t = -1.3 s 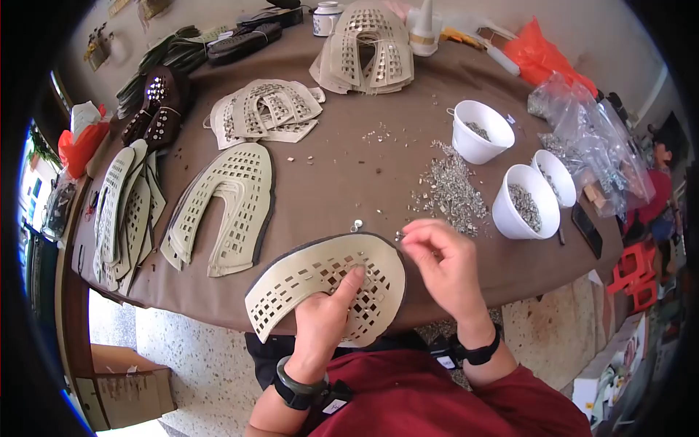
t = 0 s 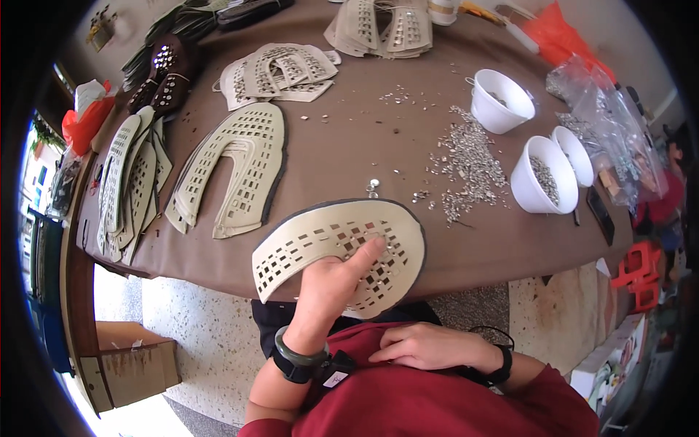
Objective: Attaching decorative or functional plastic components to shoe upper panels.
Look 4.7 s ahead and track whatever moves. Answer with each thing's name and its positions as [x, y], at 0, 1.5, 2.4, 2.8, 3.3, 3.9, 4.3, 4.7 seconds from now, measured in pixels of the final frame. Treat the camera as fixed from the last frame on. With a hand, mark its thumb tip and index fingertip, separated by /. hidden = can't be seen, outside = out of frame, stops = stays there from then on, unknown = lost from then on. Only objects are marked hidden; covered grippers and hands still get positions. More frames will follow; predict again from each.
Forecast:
beige perforated shoe upper panel: [349, 240] [404, 274] [375, 267] [383, 258] [386, 259] [370, 255] [370, 257] [375, 281]
small silver stud: hidden hidden [423, 207] [422, 202] [421, 201] [370, 248] [370, 248] hidden
left hand: [378, 238]/[376, 231] [400, 268]/[399, 256] [354, 260]/[359, 252] [363, 245]/[373, 238] [361, 247]/[370, 242] [369, 256]/[378, 248] [371, 258]/[381, 250] [368, 258]/[374, 250]
right hand: [394, 364]/[375, 359] [443, 317]/[456, 308] [427, 210]/[429, 206] [424, 205]/[428, 204] [427, 205]/[432, 203] [376, 247]/[382, 242] [378, 248]/[382, 243] [377, 250]/[392, 234]

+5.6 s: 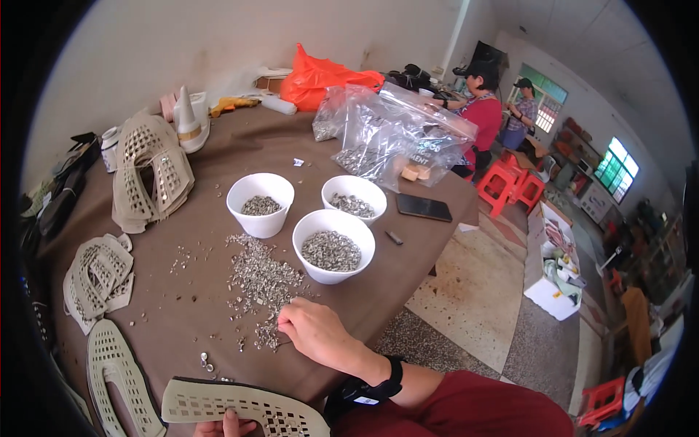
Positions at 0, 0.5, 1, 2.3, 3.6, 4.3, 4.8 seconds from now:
beige perforated shoe upper panel: [257, 410] [261, 406] [268, 404] [261, 423] [333, 385] [336, 324] [317, 346]
left hand: [230, 410]/[236, 411] [236, 404]/[239, 405] [244, 402]/[250, 399] [252, 408]/[245, 399] unknown
right hand: [282, 324]/[287, 323] [257, 360]/[256, 359] [256, 385]/[250, 382] [250, 401]/[245, 384] [304, 341]/[280, 317] [280, 266]/[261, 255] [271, 296]/[265, 302]

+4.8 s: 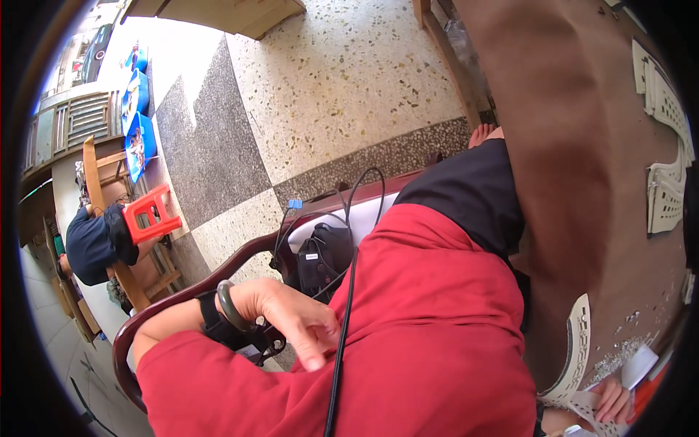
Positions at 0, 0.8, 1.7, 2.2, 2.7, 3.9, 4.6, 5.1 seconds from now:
beige perforated shoe upper panel: [568, 385] [583, 368] [562, 376] [549, 376] [527, 383] [543, 393] [561, 367] [610, 315]
left hand: [322, 371]/[321, 363] [298, 305]/[301, 311] [344, 299]/[336, 303] [336, 288]/[331, 289] [297, 264]/[287, 271] [484, 268]/[472, 251] [542, 328]/[557, 322] [582, 336]/[597, 306]
right hand: [610, 402]/[612, 396] [632, 383]/[632, 374] [612, 414]/[609, 410] [597, 409]/[592, 409] [571, 423]/[565, 421] [570, 409]/[577, 393] [578, 386]/[586, 374] [595, 349]/[608, 346]

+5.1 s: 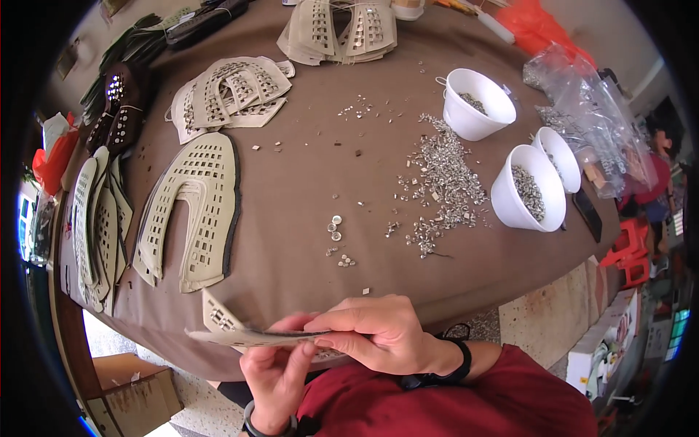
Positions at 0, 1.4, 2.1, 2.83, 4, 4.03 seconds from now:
beige perforated shoe upper panel: [268, 336] [342, 327] [336, 333] [330, 322] [335, 327] [335, 328]
small silver stud: hidden [329, 289] [323, 304] hidden hidden hidden
left hand: [312, 345]/[298, 318] [327, 293]/[332, 281] [330, 310]/[331, 303] [312, 309]/[312, 303] [317, 298]/[317, 285] [317, 299]/[318, 286]
right hand: [328, 326]/[316, 315] [337, 281]/[332, 274] [328, 297]/[336, 271] [352, 297]/[356, 277] [363, 265]/[363, 257] [353, 276]/[352, 269]

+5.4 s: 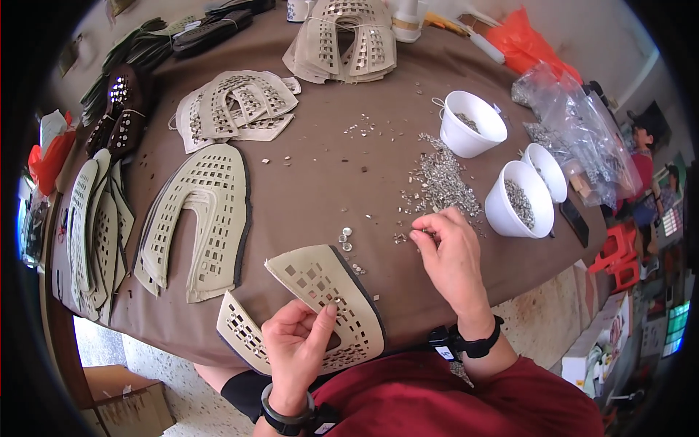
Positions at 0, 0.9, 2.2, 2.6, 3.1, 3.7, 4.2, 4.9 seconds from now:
small silver stud: hidden [345, 298] [356, 285] [347, 296] [343, 294] [344, 303] hidden hidden
left hand: [330, 306]/[329, 300] [338, 307]/[339, 290] [335, 306]/[336, 290] [337, 306]/[339, 291] [339, 307]/[341, 290] [340, 315]/[341, 307] [335, 315]/[335, 302] [342, 307]/[340, 290]
right hand: [410, 237]/[416, 229] [354, 288]/[353, 286] [359, 282]/[359, 276] [353, 291]/[350, 283] [350, 289]/[344, 283] [346, 297]/[350, 282] [359, 278]/[368, 257] [379, 275]/[380, 269]

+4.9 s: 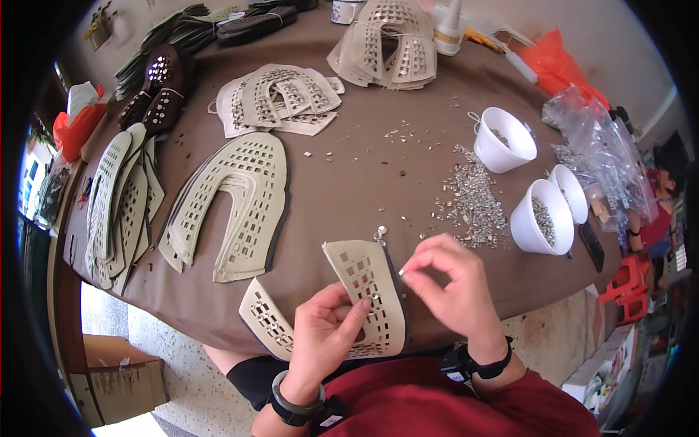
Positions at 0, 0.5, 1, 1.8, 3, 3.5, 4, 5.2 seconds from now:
beige perforated shoe upper panel: [377, 326] [373, 331] [373, 330] [372, 326] [374, 330] [373, 329] [360, 315] [371, 327]
small silver stud: [401, 272] [366, 294] hidden hidden hidden hidden hidden hidden
small silver stud: hidden hidden hidden [444, 269] [366, 291] hidden hidden hidden
right hand: [407, 275]/[409, 268] [374, 294]/[376, 288] [366, 297]/[381, 260] [450, 268]/[456, 266] [371, 287]/[374, 282] [368, 291]/[375, 274] [363, 287]/[370, 265] [423, 242]/[426, 241]

